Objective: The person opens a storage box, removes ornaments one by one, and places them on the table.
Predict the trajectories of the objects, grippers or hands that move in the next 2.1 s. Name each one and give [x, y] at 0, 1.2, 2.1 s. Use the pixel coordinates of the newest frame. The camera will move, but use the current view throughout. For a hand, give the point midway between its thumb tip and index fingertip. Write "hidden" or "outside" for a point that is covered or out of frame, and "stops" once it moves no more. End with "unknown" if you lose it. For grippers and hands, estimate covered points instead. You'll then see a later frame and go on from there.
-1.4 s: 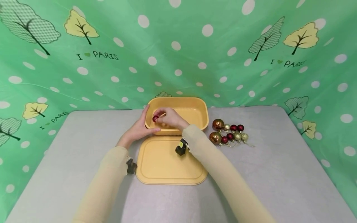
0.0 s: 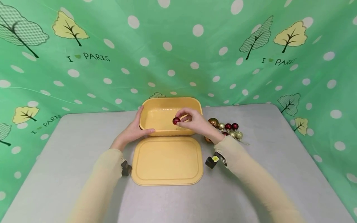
small dark red ball ornament: [176, 121] [226, 122] [242, 126]
right hand: [174, 121] [226, 122] [243, 126]

